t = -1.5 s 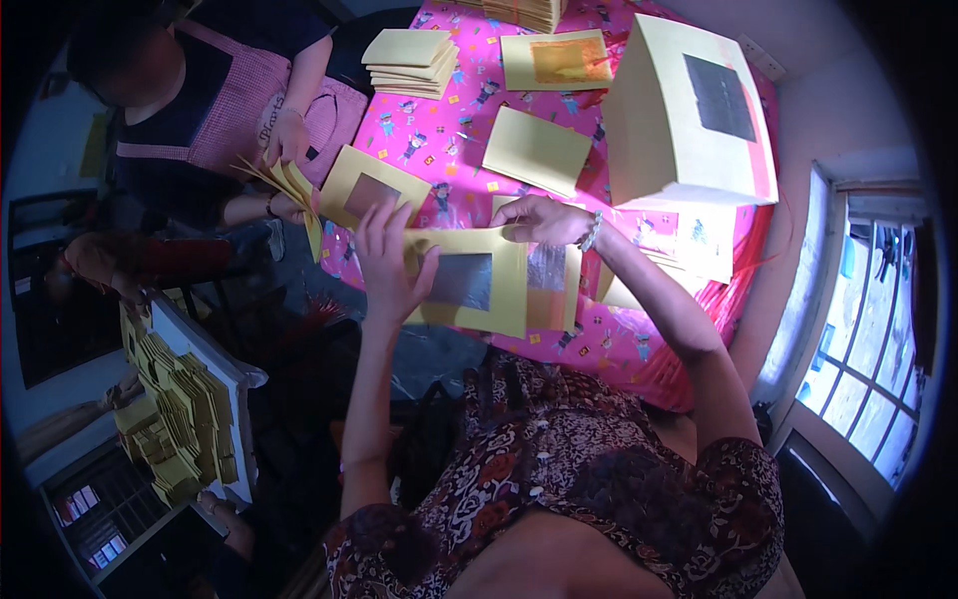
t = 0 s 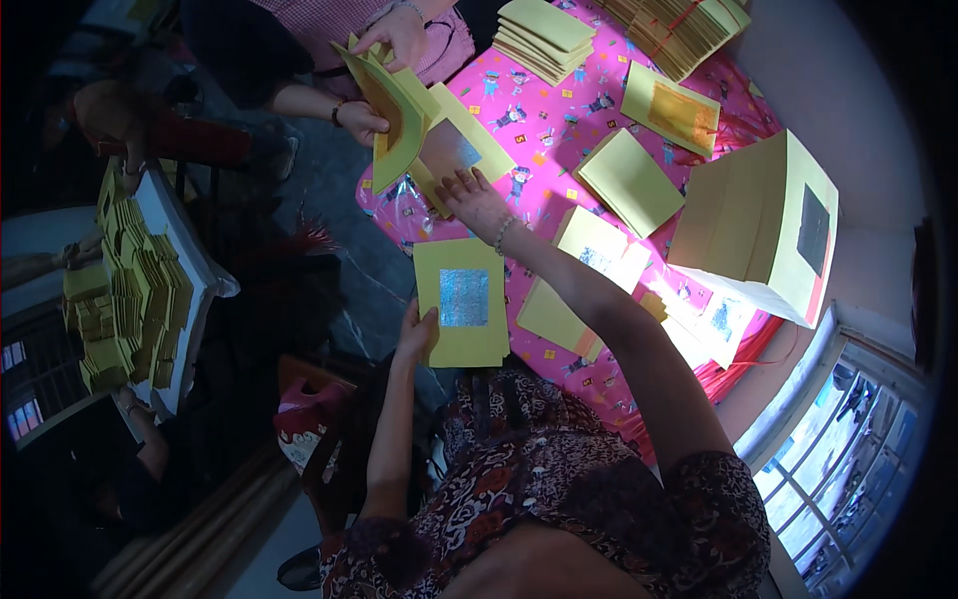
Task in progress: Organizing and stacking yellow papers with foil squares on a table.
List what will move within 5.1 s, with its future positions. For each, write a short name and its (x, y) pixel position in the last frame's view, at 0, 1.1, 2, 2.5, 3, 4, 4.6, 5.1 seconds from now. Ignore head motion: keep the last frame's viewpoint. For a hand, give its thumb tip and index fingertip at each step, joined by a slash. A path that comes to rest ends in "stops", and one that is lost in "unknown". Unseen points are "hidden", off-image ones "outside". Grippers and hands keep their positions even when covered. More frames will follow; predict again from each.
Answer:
stack of yellow papers with silver foil squares: (463, 299) (464, 300) (466, 301) (475, 294) (478, 278) (497, 267) stops
yellow paper with silver foil square: (452, 151) (452, 151) (452, 151) (452, 151) (452, 151) (440, 154) (433, 156) (439, 227)
left hand: (436, 306)/(435, 295) (436, 310)/(436, 298) (440, 310)/(440, 299) (444, 290)/(440, 279) (457, 217)/(451, 197) (474, 198)/(463, 170) (451, 179)/(448, 174) (435, 280)/(438, 272)
right hand: (458, 208)/(441, 188) (484, 178)/(503, 151) (452, 215)/(458, 191) (489, 233)/(494, 210) (488, 251)/(495, 225) (481, 191)/(481, 192) (481, 189)/(489, 196) (457, 257)/(456, 253)

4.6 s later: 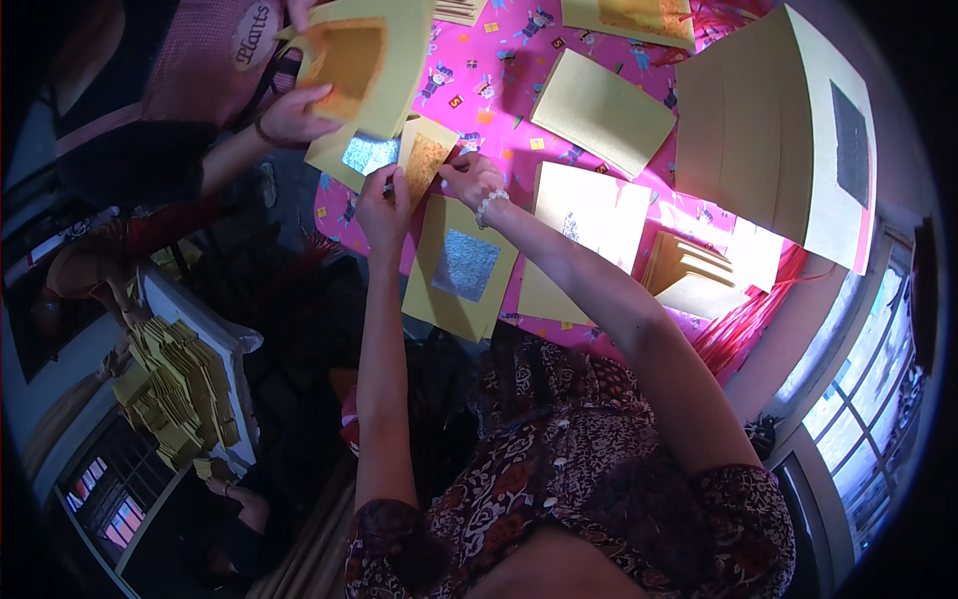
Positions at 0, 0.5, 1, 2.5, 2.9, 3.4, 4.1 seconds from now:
stack of yellow papers with silver foil squares: (464, 267) (464, 267) (464, 267) (462, 253) (454, 269) (445, 255) (532, 283)
yellow paper with silver foil square: (374, 156) (394, 260) (444, 347) hidden hidden hidden hidden
left hand: (400, 174)/(395, 169) (414, 293)/(413, 286) (416, 330)/(394, 320) (430, 291)/(419, 286) (425, 304)/(412, 295) (425, 287)/(411, 280) (449, 291)/(421, 260)
right hand: (440, 168)/(454, 170) (424, 269)/(430, 254) (505, 288)/(493, 282) (480, 194)/(473, 181) (484, 209)/(473, 168) (492, 205)/(476, 187) (588, 247)/(563, 206)

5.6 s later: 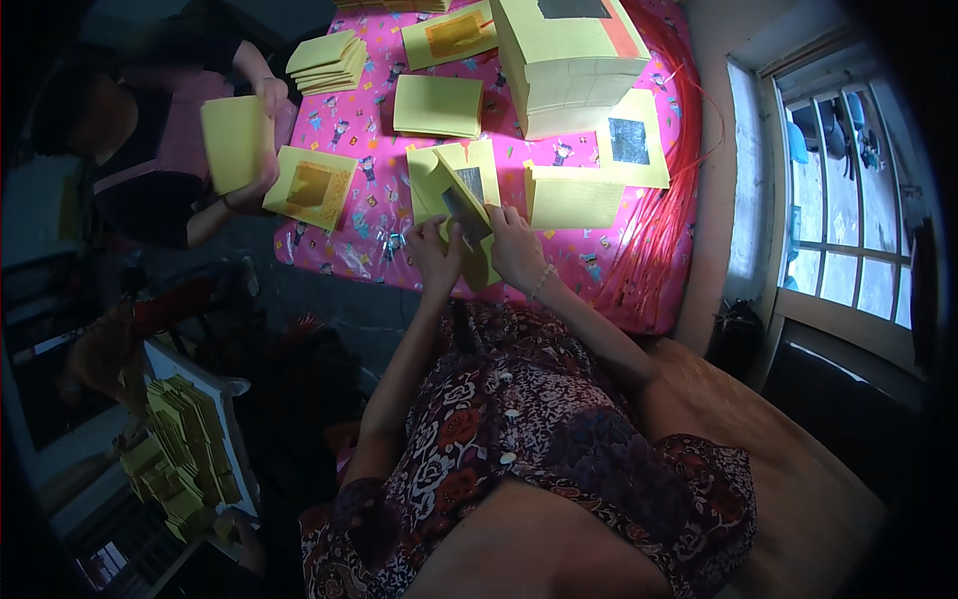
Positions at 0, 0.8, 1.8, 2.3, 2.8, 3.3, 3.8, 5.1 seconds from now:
left hand: (452, 227)/(434, 216) (474, 217)/(480, 213) stops

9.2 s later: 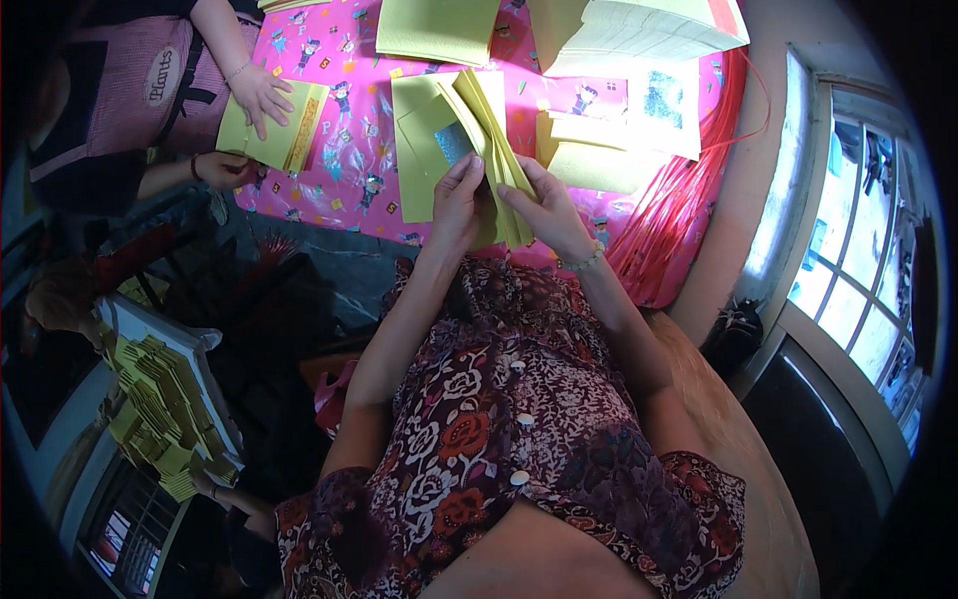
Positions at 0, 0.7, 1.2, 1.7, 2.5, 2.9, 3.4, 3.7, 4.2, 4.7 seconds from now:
stack of yellow papers with silver foil squares: (484, 147) (489, 169) (771, 246) (741, 332) (566, 175) (435, 159) (435, 131) (430, 146) (444, 185) (446, 174)
single yellow paper sheet: hidden (441, 192) (561, 174) (743, 63) hidden hidden hidden hidden hidden hidden
left hand: (476, 158)/(487, 149) (422, 187)/(431, 177) (560, 154)/(576, 154) (731, 85)/(732, 83) (508, 167)/(511, 136) (395, 164)/(389, 152) (398, 147)/(395, 133) (393, 152)/(397, 136) (377, 193)/(380, 171) (411, 204)/(409, 192)
right hand: (501, 190)/(498, 162) (529, 203)/(525, 190) (767, 301)/(771, 284) (729, 379)/(732, 367) (620, 229)/(618, 215) (502, 162)/(492, 153) (490, 148)/(487, 136) (513, 151)/(503, 123) (505, 199)/(493, 187) (497, 201)/(495, 188)

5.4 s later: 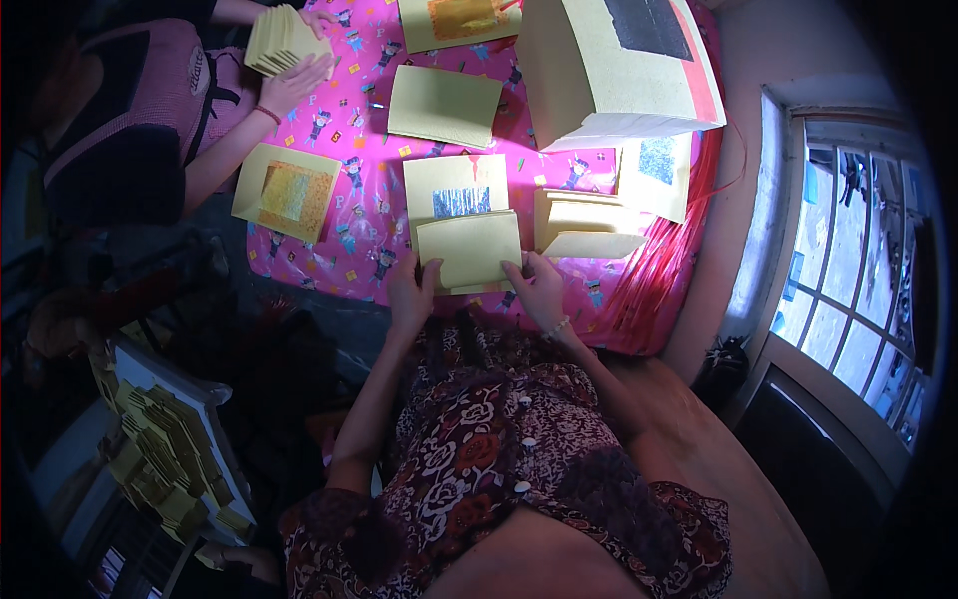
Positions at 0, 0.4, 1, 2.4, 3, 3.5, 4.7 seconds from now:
stack of yellow papers with silver foil squares: (469, 250) (466, 251) (468, 251) (473, 241) (467, 239) (466, 239) (622, 237)
left hand: (437, 261)/(428, 261) (437, 258)/(421, 256) (439, 257)/(417, 252) (474, 271)/(448, 252) (467, 265)/(443, 246) (442, 267)/(433, 255) (553, 238)/(527, 197)
right hand: (506, 264)/(518, 272) (505, 262)/(521, 272) (505, 262)/(524, 272) (509, 266)/(515, 266) (486, 265)/(514, 250) (503, 256)/(513, 257) (640, 273)/(645, 268)

